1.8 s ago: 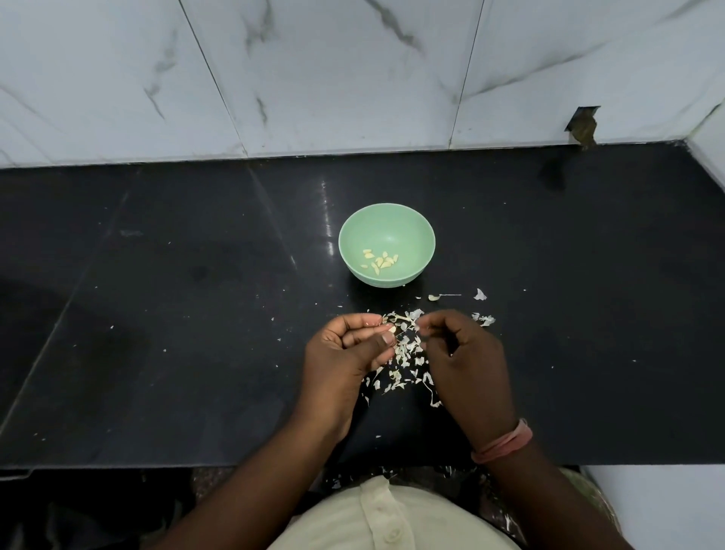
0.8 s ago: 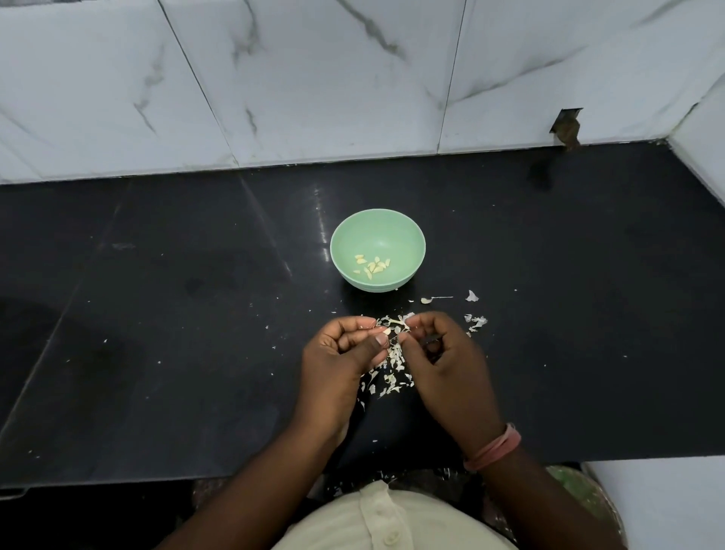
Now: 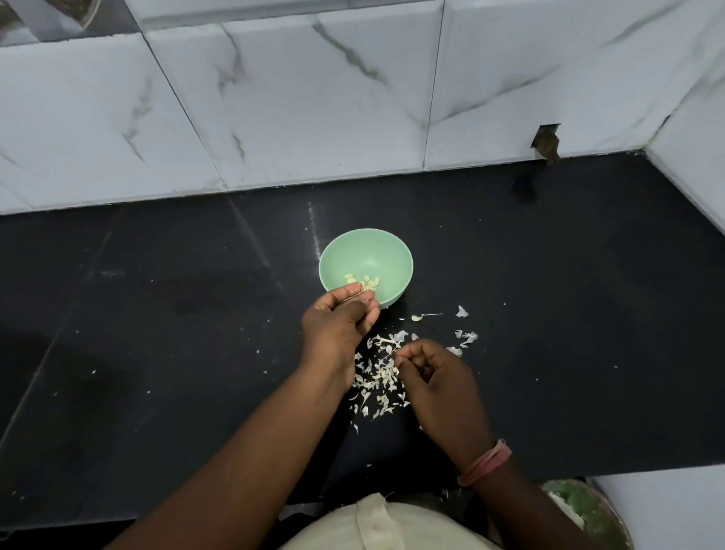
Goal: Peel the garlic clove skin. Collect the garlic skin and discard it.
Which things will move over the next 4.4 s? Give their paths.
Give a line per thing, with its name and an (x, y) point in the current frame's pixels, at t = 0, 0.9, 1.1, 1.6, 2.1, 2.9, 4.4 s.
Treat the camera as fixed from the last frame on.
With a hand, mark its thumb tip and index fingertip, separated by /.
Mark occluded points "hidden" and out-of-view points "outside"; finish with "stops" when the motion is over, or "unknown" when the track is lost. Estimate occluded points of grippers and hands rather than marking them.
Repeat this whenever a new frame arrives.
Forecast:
pile of garlic skins: (379, 372) (379, 372) (379, 372) (408, 384) (397, 380) (391, 373) (391, 373)
left hand: (368, 303)/(362, 290) (379, 376)/(389, 347) (336, 362)/(344, 342) (399, 361)/(384, 328) (358, 321)/(361, 303) (282, 330)/(246, 314) (332, 358)/(282, 343)
right hand: (400, 360)/(396, 364) (417, 365)/(413, 361) (425, 367)/(409, 364) (425, 334)/(433, 313) (398, 328)/(385, 305) (491, 311)/(501, 294) (438, 354)/(476, 330)

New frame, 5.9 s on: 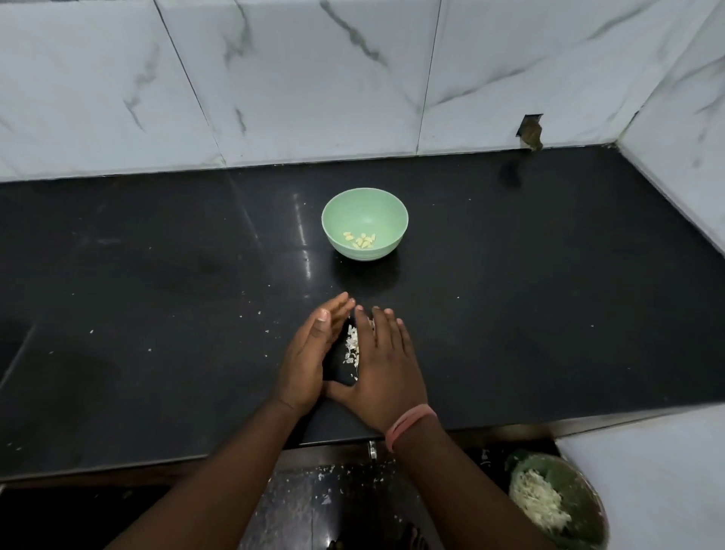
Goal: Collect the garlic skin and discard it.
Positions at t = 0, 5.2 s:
pile of garlic skins: (352, 346) (589, 520)
left hand: (327, 309)/(346, 299) (617, 503)/(623, 519)
right hand: (317, 383)/(360, 308) (608, 533)/(593, 532)

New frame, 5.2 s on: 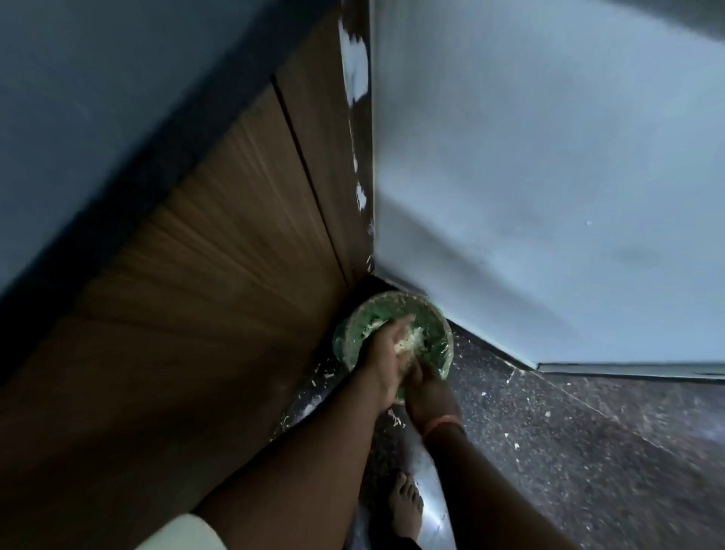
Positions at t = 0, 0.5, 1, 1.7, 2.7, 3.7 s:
right hand: (410, 362)/(408, 363) (397, 329)/(391, 362) unknown

